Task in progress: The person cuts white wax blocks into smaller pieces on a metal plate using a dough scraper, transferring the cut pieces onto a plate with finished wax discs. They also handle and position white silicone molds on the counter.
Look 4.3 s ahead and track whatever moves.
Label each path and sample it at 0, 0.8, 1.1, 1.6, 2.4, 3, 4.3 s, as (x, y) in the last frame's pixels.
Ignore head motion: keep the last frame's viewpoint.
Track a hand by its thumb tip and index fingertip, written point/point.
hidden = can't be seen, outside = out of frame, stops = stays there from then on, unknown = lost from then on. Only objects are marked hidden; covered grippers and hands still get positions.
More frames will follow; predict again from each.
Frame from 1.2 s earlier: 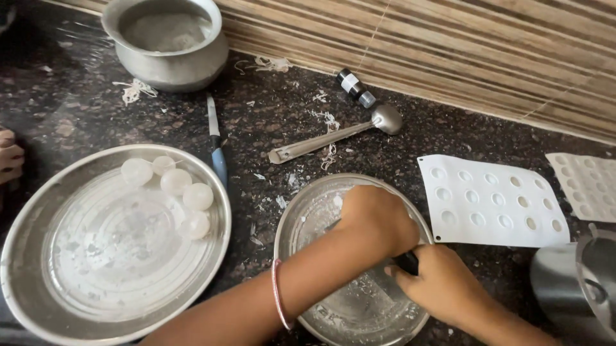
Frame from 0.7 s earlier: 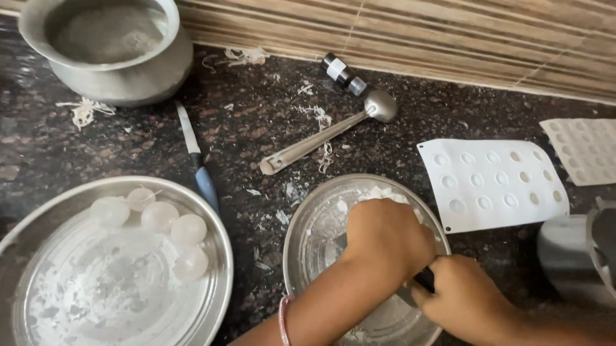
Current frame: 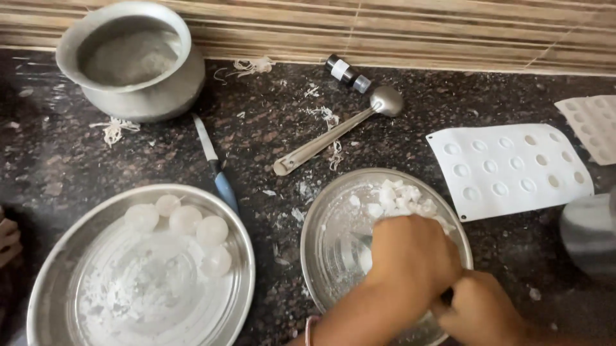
steel dough scraper with black handle: (390, 264) (392, 258) (405, 241) (428, 263) (406, 259) (429, 263) (411, 253)
white wax disc: (365, 259) (365, 259) (365, 259) (377, 267) (374, 278) (379, 265) hidden
left hand: (444, 258)/(433, 264) (413, 216)/(383, 226) (361, 216)/(372, 190) (378, 294)/(362, 285) (383, 296)/(371, 274) (386, 289)/(367, 287) (385, 295)/(374, 291)
right hand: (426, 295)/(439, 283) (392, 277)/(407, 273) (419, 272)/(433, 273) (433, 276)/(449, 279) (416, 274)/(429, 275) (434, 282)/(446, 284) (415, 283)/(424, 269)

